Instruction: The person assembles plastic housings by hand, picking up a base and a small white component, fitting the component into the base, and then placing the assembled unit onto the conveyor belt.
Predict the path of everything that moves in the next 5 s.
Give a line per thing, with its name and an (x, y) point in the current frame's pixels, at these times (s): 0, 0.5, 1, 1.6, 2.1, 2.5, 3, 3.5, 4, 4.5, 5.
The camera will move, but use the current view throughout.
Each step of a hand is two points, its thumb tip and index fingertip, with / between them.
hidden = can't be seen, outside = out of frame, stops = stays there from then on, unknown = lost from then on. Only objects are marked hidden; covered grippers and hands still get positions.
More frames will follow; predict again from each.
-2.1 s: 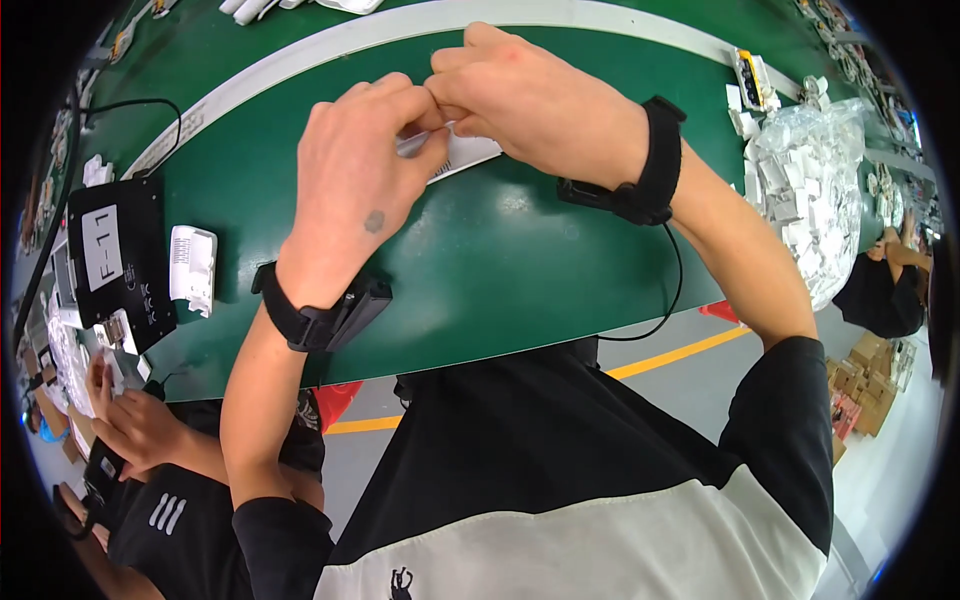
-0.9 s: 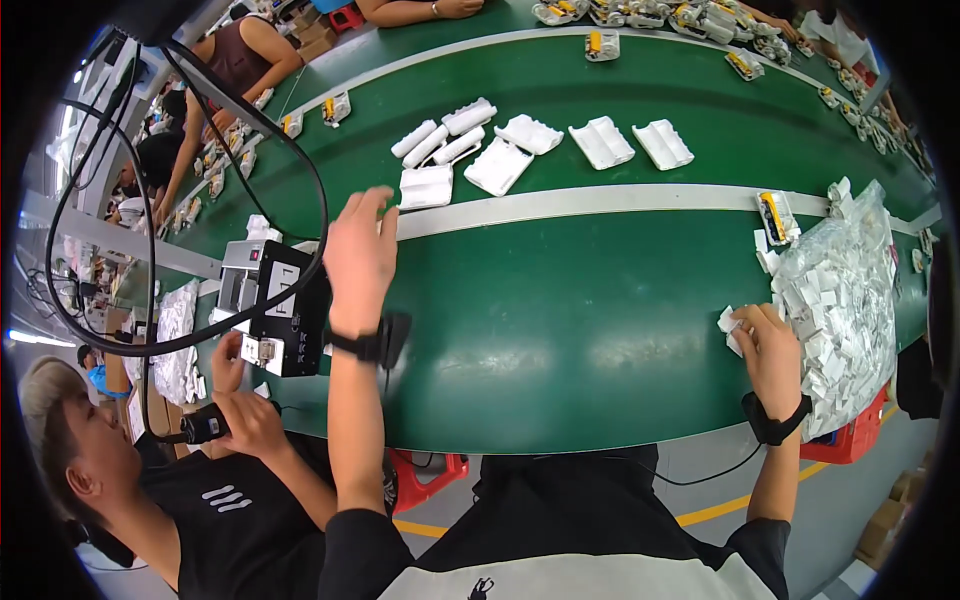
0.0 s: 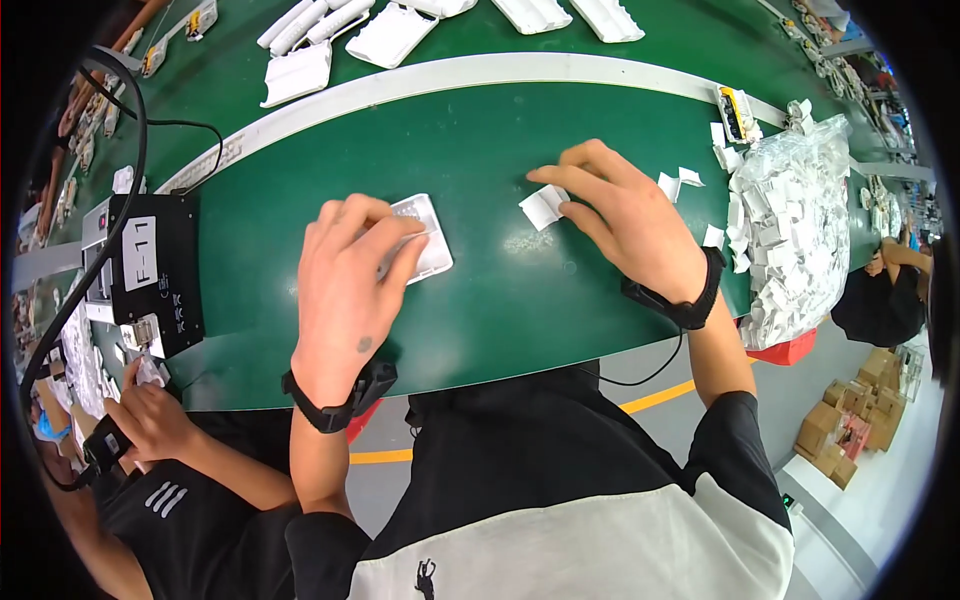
white plastic housing: (415, 240) (410, 247) (423, 244) (436, 165) (504, 243) (523, 260) (503, 236) (506, 237) (512, 241) (519, 233) (524, 247)
small white plastic insert: (543, 206) (523, 217) (539, 227) (534, 203) (530, 196) (552, 204) (515, 216) (509, 216) hidden hidden hidden
left hand: (409, 247)/(404, 230) (383, 270)/(377, 252) (424, 256)/(437, 238) (418, 197)/(399, 177) (452, 211)/(451, 188) (495, 248)/(507, 238) (485, 233)/(482, 233) (486, 230)/(482, 233) (493, 231)/(498, 231) (504, 225)/(500, 225) (503, 229)/(505, 224)
right hand: (566, 205)/(539, 177) (536, 219)/(499, 194) (546, 227)/(543, 218) (544, 200)/(541, 191) (537, 188)/(535, 178) (562, 205)/(558, 192) (532, 229)/(528, 221) (524, 235)/(521, 225) (535, 234)/(524, 221) (537, 222)/(537, 211) (533, 230)/(532, 218)

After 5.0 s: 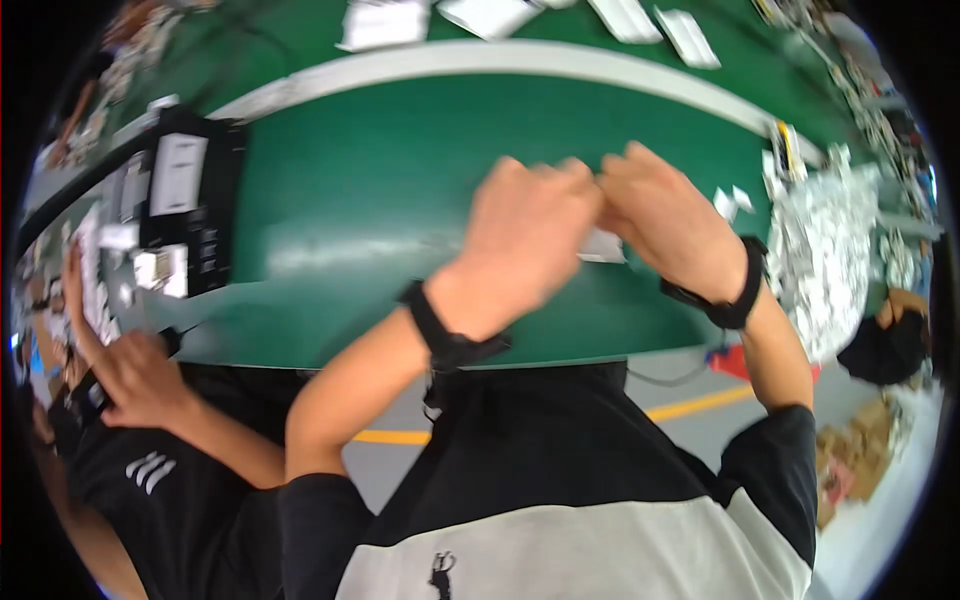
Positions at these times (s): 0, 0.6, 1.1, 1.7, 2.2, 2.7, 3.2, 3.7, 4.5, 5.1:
white plastic housing: (598, 237) (563, 25) (498, 1) stops
left hand: (577, 217)/(580, 212) (445, 141)/(450, 115) (442, 42)/(443, 36) (464, 61)/(463, 49) (328, 30)/(324, 23) (277, 87)/(273, 91) (309, 36)/(302, 36) (184, 81)/(178, 87) (188, 110)/(171, 123) (197, 92)/(186, 103)
right hand: (605, 223)/(609, 211) (579, 57)/(587, 49) (478, 75)/(482, 79) (478, 78)/(485, 73) (454, 77)/(462, 74) (441, 83)/(448, 81) (442, 81)/(450, 83) (419, 83)/(425, 83) (397, 84)/(404, 79) (392, 89)/(401, 88)

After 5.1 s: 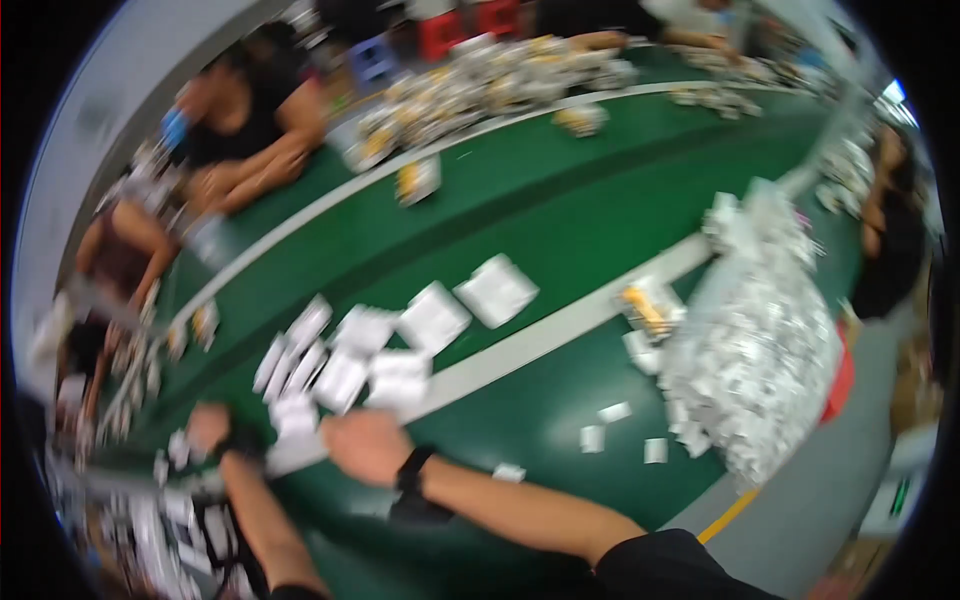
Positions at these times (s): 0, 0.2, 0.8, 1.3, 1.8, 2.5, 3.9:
white plastic housing: hidden (248, 373) (294, 397) (331, 465) (388, 483) (441, 486) (447, 486)
small white plastic insert: (509, 472) (509, 472) (509, 472) (511, 468) (512, 464) (490, 470) (437, 484)
left hand: (210, 404)/(205, 412) (279, 357)/(268, 348) (286, 411)/(277, 398) (306, 461)/(298, 458) (374, 488)/(367, 466) (434, 490)/(424, 487) (440, 486)/(434, 487)
right hand: (331, 441)/(337, 437) (355, 421)/(360, 419) (354, 419)/(358, 419) (389, 446)/(390, 431) (531, 464)/(525, 449) (515, 464)/(504, 459) (461, 480)/(456, 477)

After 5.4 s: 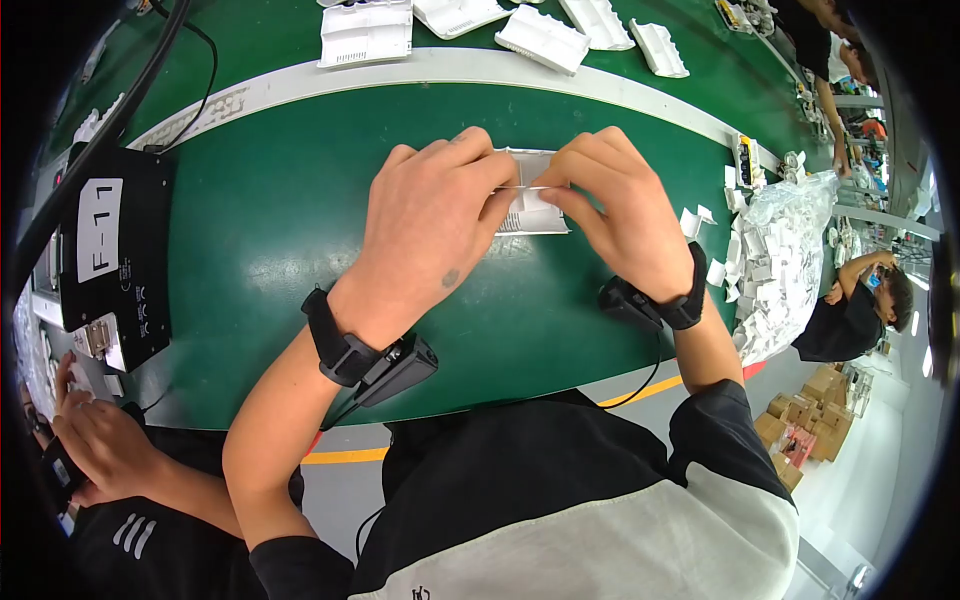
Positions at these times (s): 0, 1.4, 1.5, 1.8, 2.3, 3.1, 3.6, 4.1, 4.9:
white plastic housing: (523, 192) (529, 187) (529, 187) (533, 188) (535, 190) (397, 62) (386, 24) stops
small white plastic insert: hidden hidden hidden hidden hidden (691, 222) (687, 225) (637, 234) (631, 235)
left hand: (507, 191)/(499, 189) (506, 188)/(503, 186) (506, 190)/(503, 186) (522, 190)/(517, 183) (521, 191)/(519, 187) (374, 55)/(369, 53) (328, 36)/(345, 12) (239, 73)/(247, 49) (198, 70)/(199, 72)
right hand: (551, 192)/(556, 181) (549, 189)/(552, 181) (549, 190)/(552, 181) (548, 190)/(551, 181) (545, 197)/(548, 184) (698, 214)/(703, 200) (685, 234)/(686, 210) (650, 236)/(649, 228) (639, 238)/(637, 230)

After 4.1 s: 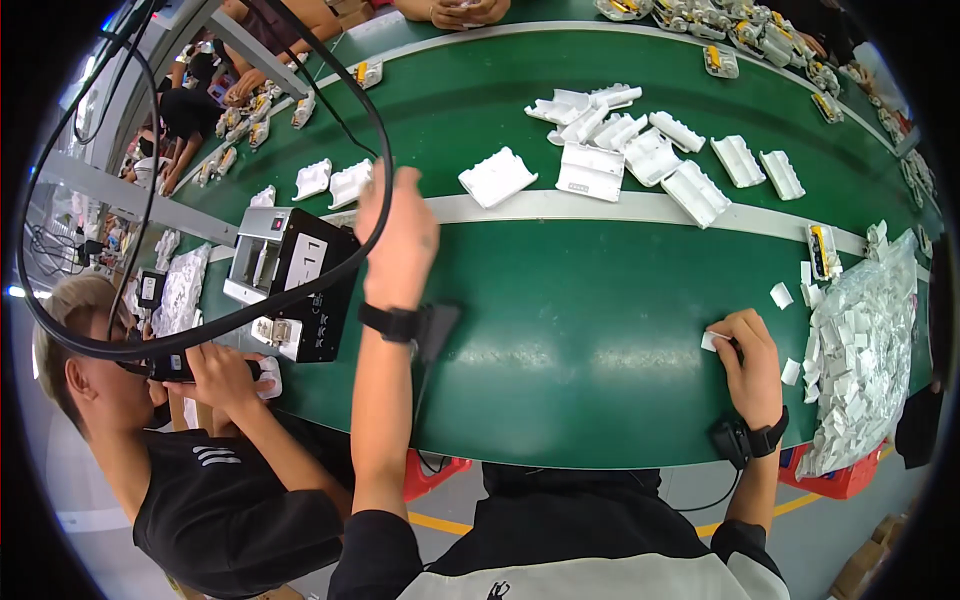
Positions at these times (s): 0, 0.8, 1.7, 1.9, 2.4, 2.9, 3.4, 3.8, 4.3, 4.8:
white plastic housing: (351, 183) hidden (338, 286) (365, 321) (376, 332) (380, 328) (384, 328) (387, 326) (390, 331) (396, 337)
small white plastic insert: (711, 340) (708, 342) (495, 322) (440, 327) (392, 319) (393, 318) (391, 318) (390, 319) hidden hidden
left hand: (404, 196)/(408, 179) (373, 178)/(373, 180) (334, 306)/(335, 301) (366, 333)/(365, 327) (393, 335)/(385, 329) (394, 330)/(387, 328) (390, 334)/(384, 331) stops
right hand: (723, 342)/(720, 334) (714, 345)/(712, 337) (505, 316)/(499, 310) (450, 325)/(443, 317) (403, 318)/(399, 310) (396, 321)/(395, 312) (389, 320)/(389, 313) (393, 321)/(393, 312) (394, 320)/(390, 312) (401, 318)/(401, 316)

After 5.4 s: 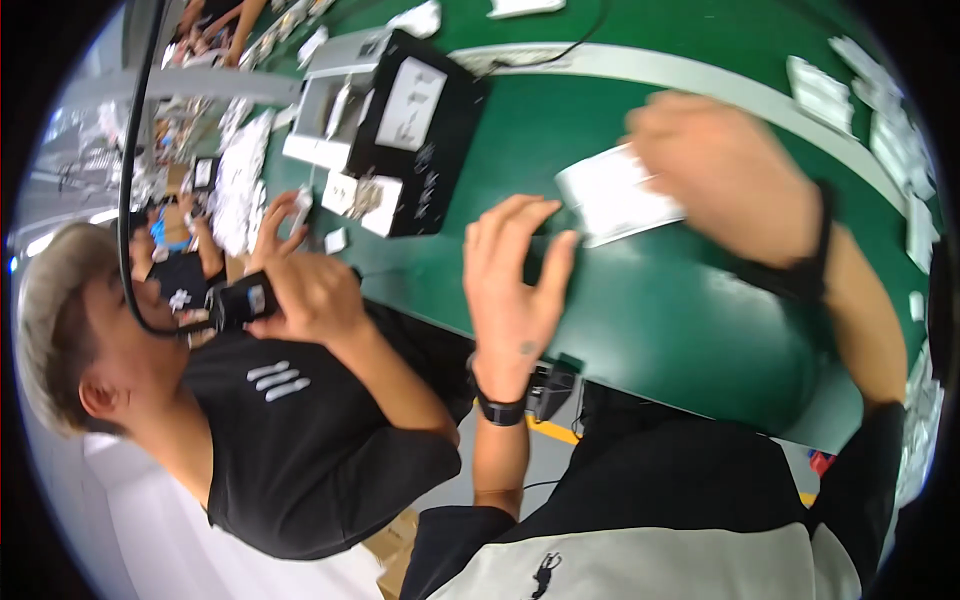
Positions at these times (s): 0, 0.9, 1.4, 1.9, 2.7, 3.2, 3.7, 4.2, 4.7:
white plastic housing: (618, 193) outside stops
white plastic housing: (525, 4) outside (658, 6) (665, 248) (681, 252) (694, 260) (683, 248) stops
small white plastic insert: hidden hidden hidden hidden (841, 306) (696, 241) (685, 234) (682, 232) (676, 232)
left hand: (565, 238)/(549, 211) (576, 282)/(569, 266) (559, 283)/(551, 266) (649, 270)/(655, 246) (661, 257)/(670, 248) (667, 264)/(669, 257) (655, 254)/(660, 244) (660, 259)/(664, 251) (651, 253)/(655, 245)
right hand: (658, 179)/(659, 164) outside (654, 4)/outside (683, 247)/(663, 199) (848, 301)/(854, 293) (710, 257)/(721, 248) (703, 252)/(709, 244) (702, 250)/(704, 242) (695, 248)/(702, 236)

